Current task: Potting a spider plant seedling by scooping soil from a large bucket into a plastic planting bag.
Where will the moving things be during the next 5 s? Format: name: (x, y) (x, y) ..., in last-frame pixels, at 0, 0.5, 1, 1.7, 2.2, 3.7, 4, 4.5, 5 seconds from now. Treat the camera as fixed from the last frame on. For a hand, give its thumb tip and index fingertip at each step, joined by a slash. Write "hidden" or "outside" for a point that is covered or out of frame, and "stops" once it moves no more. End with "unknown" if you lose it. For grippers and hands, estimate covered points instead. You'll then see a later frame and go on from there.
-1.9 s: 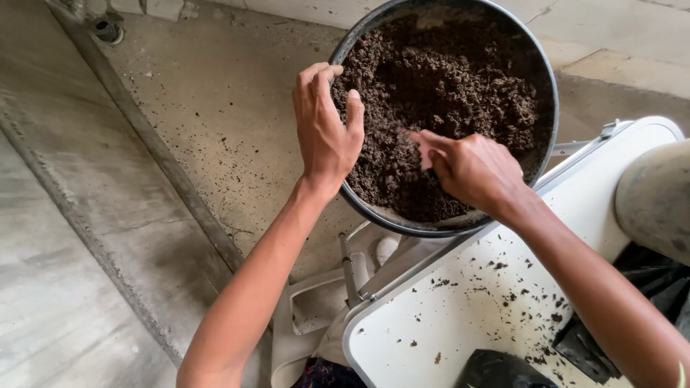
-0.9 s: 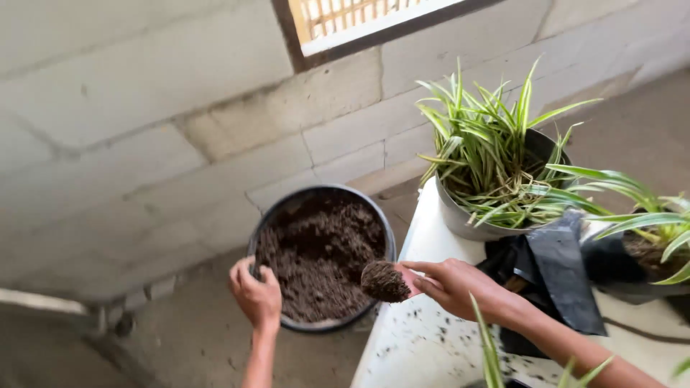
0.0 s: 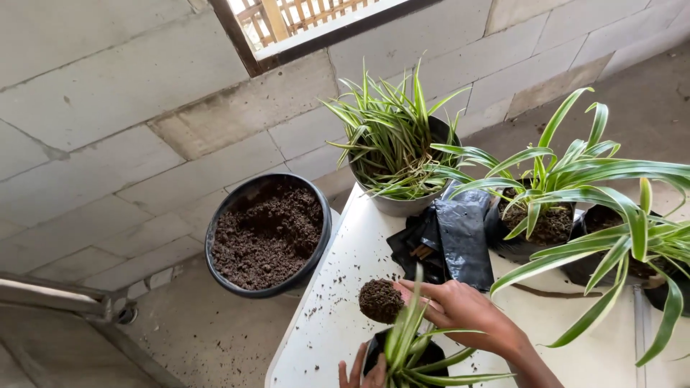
pink plastic scoop: (397, 300) (402, 308) (404, 304) (409, 335) (404, 344) (422, 360) (429, 360) (418, 354) (413, 364)
spider plant seedling: (408, 358) (408, 358) (415, 367) (433, 385) outside (368, 357) stops
left hand: (385, 375)/(386, 356) outside/(382, 372) (392, 371)/(401, 336) outside/(462, 370) outside outside (366, 345)/(368, 322) (367, 351)/(365, 352) (368, 353)/(370, 358)
right hand: (413, 300)/(394, 283) (409, 305)/(398, 289) (415, 307)/(400, 288) (424, 336)/(416, 325) (429, 351)/(410, 342) outside/(424, 362) (460, 387)/(424, 362) (449, 381)/(418, 353) (428, 373)/(413, 357)

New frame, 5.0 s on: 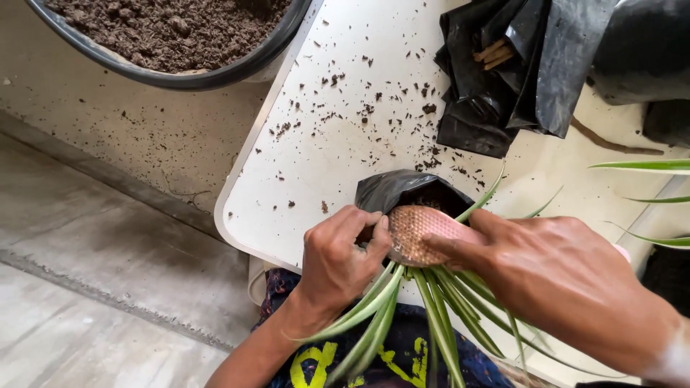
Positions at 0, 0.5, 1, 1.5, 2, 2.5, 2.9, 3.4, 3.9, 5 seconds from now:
pink plastic scoop: (440, 237) (450, 215) (532, 222) (545, 234) (555, 225) (612, 212) (500, 235) (461, 235) (464, 277) (455, 282)
spider plant seedling: (420, 289) (420, 289) (420, 289) (447, 282) (458, 280) (474, 280) (438, 281) (449, 296) (484, 266) (526, 255)
left hand: (383, 221)/(380, 221) (379, 215)/(376, 227) (374, 237)/(383, 200) (389, 276)/(425, 229) (376, 262)/(426, 239) (443, 255)/(443, 225) (436, 252)/(422, 251) (446, 264)/(432, 258) (468, 249)/(476, 233) (482, 257)/(514, 232)
right hand: (463, 255)/(439, 226) (497, 257)/(454, 219) (582, 260)/(531, 223) (565, 269)/(544, 232) (572, 264)/(562, 223) (602, 251)/(650, 183) (505, 270)/(532, 213) (485, 271)/(482, 218) (502, 306)/(473, 254) (500, 311)/(483, 278)

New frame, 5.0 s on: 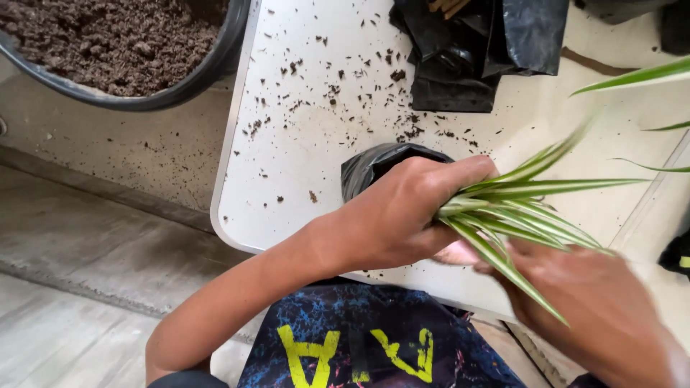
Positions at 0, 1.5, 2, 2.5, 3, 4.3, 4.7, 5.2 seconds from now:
pink plastic scoop: (459, 251) (413, 170) (470, 201) (456, 192) (468, 139) (166, 24) outside outside
spider plant seedling: (466, 207) (434, 241) (424, 242) (417, 244) (405, 245) (395, 198) stops
left hand: (464, 219)/(488, 187) (531, 310)/(539, 315) (487, 328)/(488, 321) (480, 344)/(462, 327) (373, 367)/(419, 347) (15, 10)/outside (34, 8)/(42, 5) (26, 16)/(33, 3)
right hand: (511, 275)/(489, 243) (431, 170)/(450, 167) (495, 226)/(473, 186) (483, 223)/(452, 185) (503, 167)/(471, 117) (174, 21)/(170, 4) outside outside

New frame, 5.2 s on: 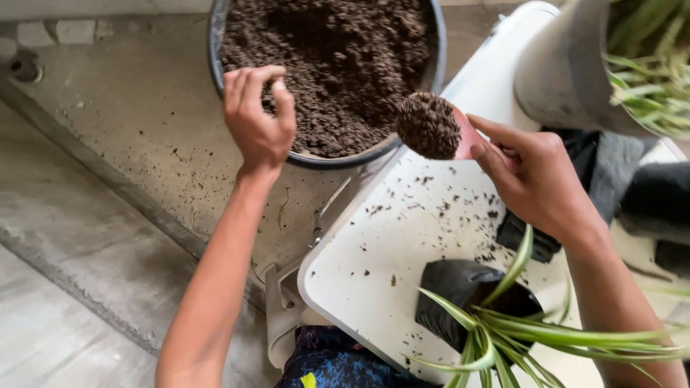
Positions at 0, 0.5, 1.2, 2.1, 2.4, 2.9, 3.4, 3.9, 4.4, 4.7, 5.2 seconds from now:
pink plastic scoop: (453, 131) (556, 264) (590, 282) (628, 314) (546, 333) (540, 328) (531, 335) (511, 364) (518, 376) (533, 337) (525, 323)
spider plant seedling: (487, 325) (494, 339) (500, 349) (492, 317) (492, 324) (480, 331) (506, 352) (527, 346) (535, 351) (528, 360) (522, 359)
left hand: (280, 85)/(285, 77) (464, 365)/(496, 304) (470, 319)/(489, 324) (527, 331)/(520, 330) (511, 317)/(513, 325) (509, 328)/(503, 333) (532, 339)/(537, 331) (554, 340)/(560, 322) (574, 363)/(568, 329) (564, 367)/(560, 348) (554, 366)/(554, 356)
right hand: (473, 150)/(464, 119) (569, 283)/(564, 248) (602, 304)/(600, 268) (637, 342)/(642, 305) (552, 356)/(559, 331) (564, 348)/(556, 337) (565, 365)/(554, 354) outside/(522, 358) outside/(522, 360) (577, 387)/(544, 352) (571, 365)/(539, 332)

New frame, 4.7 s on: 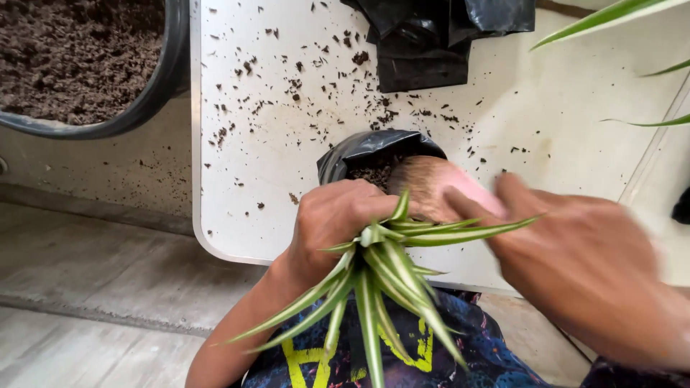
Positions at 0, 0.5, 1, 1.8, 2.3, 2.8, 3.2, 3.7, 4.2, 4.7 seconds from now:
pink plastic scoop: (451, 191) (424, 183) (437, 201) (415, 177) (434, 184) (465, 223) (436, 228) (433, 176) (432, 175) (443, 210)
spider plant seedling: (373, 244) (344, 253) (338, 266) (331, 269) (333, 266) (375, 235) (361, 229) (354, 236) (341, 244) (348, 251)
left hand: (410, 236)/(409, 211) (383, 243)/(386, 230) (381, 242)/(379, 239) (370, 233)/(374, 245) (379, 242)/(377, 240) (441, 235)/(410, 202) (389, 202)/(392, 222) (377, 198)/(344, 222) (377, 222)/(387, 223) (392, 232)/(396, 228)
right hand: (516, 226)/(469, 202) (493, 206)/(445, 184) (516, 233)/(450, 197) (483, 210)/(424, 176) (486, 217)/(449, 191) (517, 256)/(466, 221) (507, 260)/(438, 239) (494, 208)/(439, 190) (509, 218)/(452, 197) (515, 235)/(442, 206)

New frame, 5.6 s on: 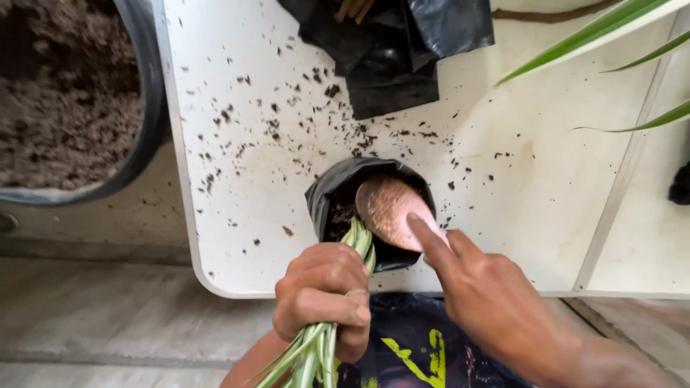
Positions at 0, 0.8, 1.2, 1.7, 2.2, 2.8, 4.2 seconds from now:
pink plastic scoop: (405, 217) (400, 197) (392, 195) (429, 199) (421, 176) (400, 204) (428, 202)
spider plant seedling: (332, 313) (296, 315) (301, 332) (333, 295) (307, 315) (292, 324) (301, 324)
left hand: (366, 299)/(366, 308) (334, 312)/(348, 308) (336, 333)/(352, 320) (381, 273)/(378, 272) (363, 286)/(348, 292) (343, 292)/(334, 300) (348, 293)/(343, 302)
right hand: (462, 271)/(414, 206) (456, 251)/(407, 200) (458, 243)/(401, 195) (463, 250)/(432, 209) (484, 166)/(443, 151) (447, 169)/(413, 171) (455, 198)/(448, 175)

